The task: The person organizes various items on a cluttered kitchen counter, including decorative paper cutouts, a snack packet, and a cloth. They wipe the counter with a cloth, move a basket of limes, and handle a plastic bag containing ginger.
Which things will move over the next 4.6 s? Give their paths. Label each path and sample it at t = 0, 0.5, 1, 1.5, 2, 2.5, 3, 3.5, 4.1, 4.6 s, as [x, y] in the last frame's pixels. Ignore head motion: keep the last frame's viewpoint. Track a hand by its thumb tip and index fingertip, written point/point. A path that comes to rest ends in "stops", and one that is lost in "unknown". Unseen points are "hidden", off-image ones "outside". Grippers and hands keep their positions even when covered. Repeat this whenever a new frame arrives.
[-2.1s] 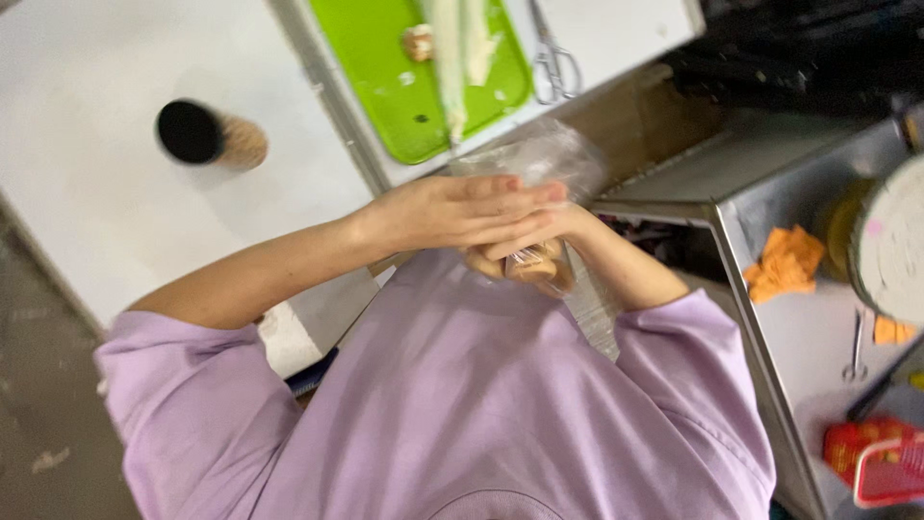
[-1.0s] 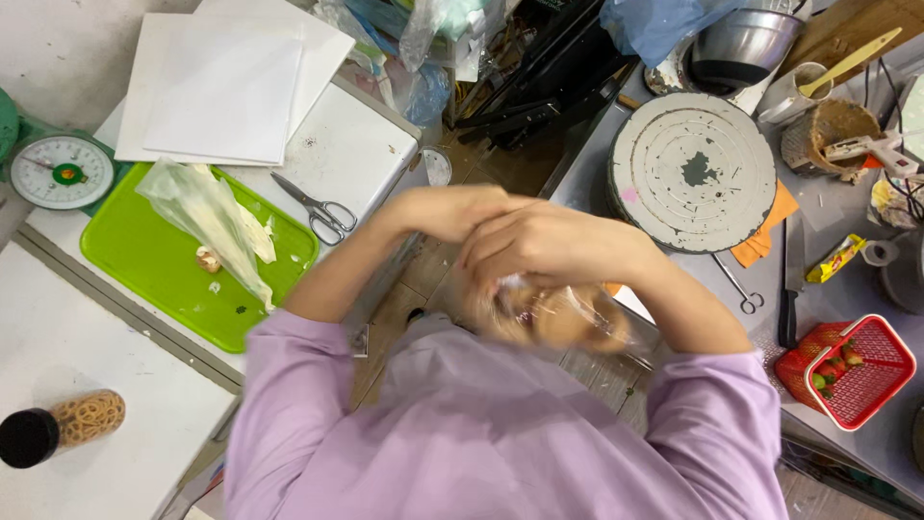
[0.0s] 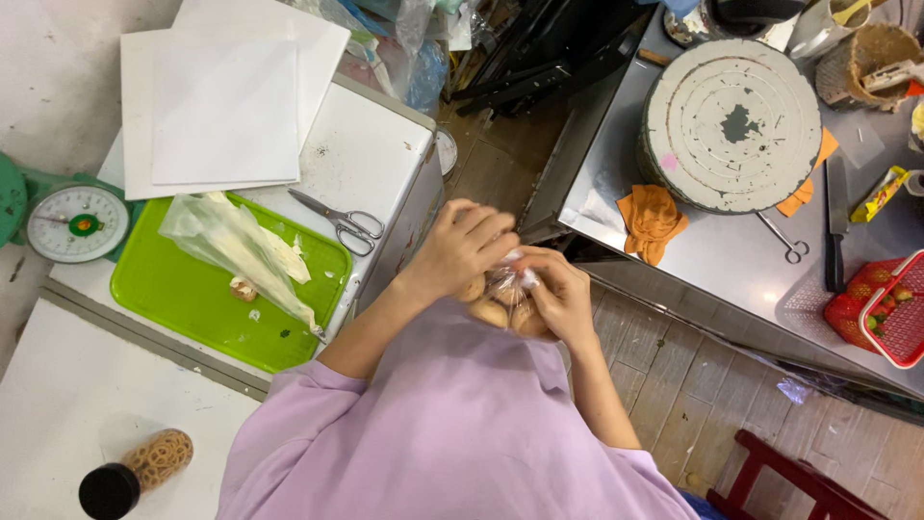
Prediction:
clear plastic bag of tan ginger pieces: [505, 300] [659, 203] [778, 117] [767, 115] [758, 110] [760, 122] [737, 125] [748, 134] [760, 136] [743, 133]
left hand: [508, 253]/[509, 239] [685, 261]/[688, 244] [777, 135]/[790, 119] [778, 110]/[779, 89] [770, 87]/[777, 79] [760, 108]/[765, 80] [750, 119]/[731, 119] [752, 112]/[754, 102] [760, 116]/[774, 108] [778, 130]/[786, 114]
right hand: [532, 281]/[518, 267] [673, 239]/[689, 216] [768, 149]/[802, 116] [769, 113]/[803, 107] [774, 105]/[805, 96] [769, 99]/[762, 91] [759, 113]/[769, 121] [763, 120]/[772, 117] [789, 113]/[805, 102] [771, 117]/[787, 114]

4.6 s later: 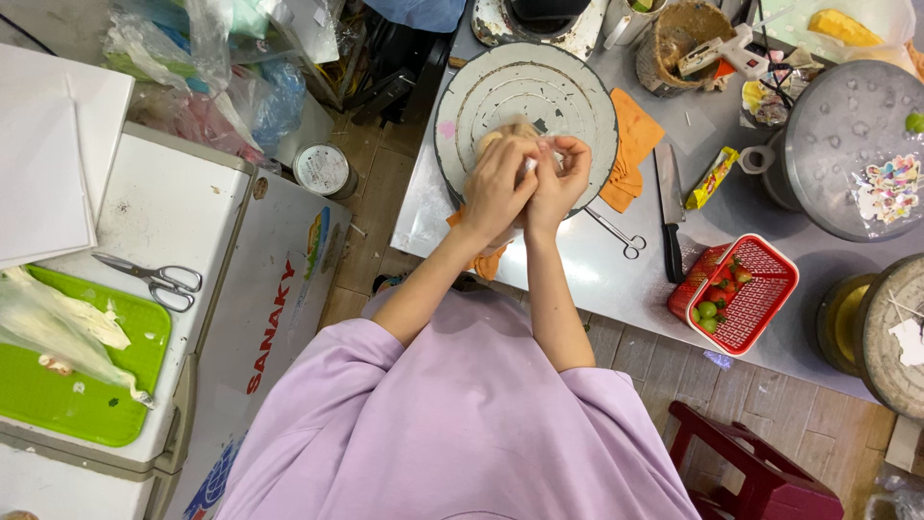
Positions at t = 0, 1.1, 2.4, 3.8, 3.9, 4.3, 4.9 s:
clear plastic bag of tan ginger pieces: [508, 170] [493, 185] [502, 184] hidden hidden [902, 164] [902, 164]
left hand: [533, 169]/[531, 153] [509, 162]/[493, 149] [516, 134]/[509, 136] [632, 437]/[708, 478] [626, 419]/[708, 453] [449, 285]/[518, 252] [221, 381]/[234, 360]
right hand: [543, 146]/[559, 141] [514, 165]/[530, 142] [505, 167]/[524, 139] unknown

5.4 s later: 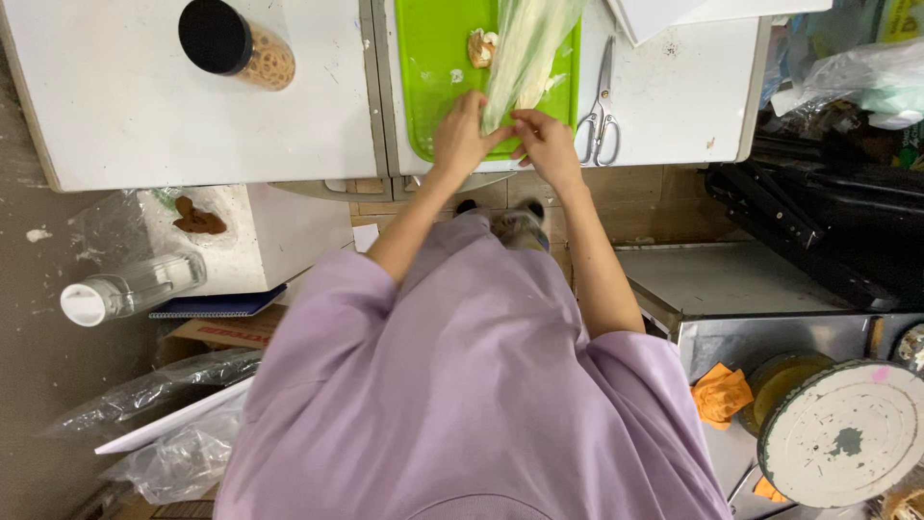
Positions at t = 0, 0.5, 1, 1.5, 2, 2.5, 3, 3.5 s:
large translucent piping bag: [523, 55] [457, 64] [372, 73] [318, 41] [318, 41] [318, 41] [318, 41] [404, 61]
small twisted cream piping bag: [540, 72] [531, 75] [568, 106] [604, 124] [808, 263] outside hidden hidden
left hand: [503, 129]/[479, 109] [439, 131]/[435, 123] [380, 137]/[372, 134] [619, 133]/[614, 117] [768, 259]/[807, 225] [803, 281]/[831, 244] [706, 263]/[716, 225] [441, 91]/[411, 62]
right hand: [524, 124]/[518, 113] [532, 34]/[553, 39] [569, 105]/[555, 93] [566, 170]/[578, 146] [717, 240]/[745, 221] outside outside [822, 309]/[821, 301]

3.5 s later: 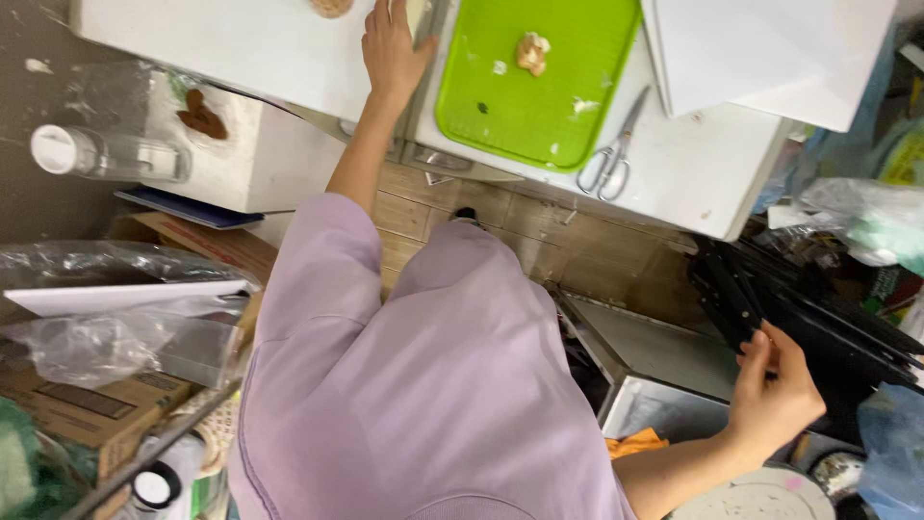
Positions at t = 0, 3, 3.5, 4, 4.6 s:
large translucent piping bag: [414, 17] [711, 191] [724, 173] [728, 198] [733, 136]
left hand: [438, 46]/[412, 7] [634, 274]/[682, 240] [667, 287]/[705, 244] [665, 297]/[701, 253] [613, 237]/[640, 186]

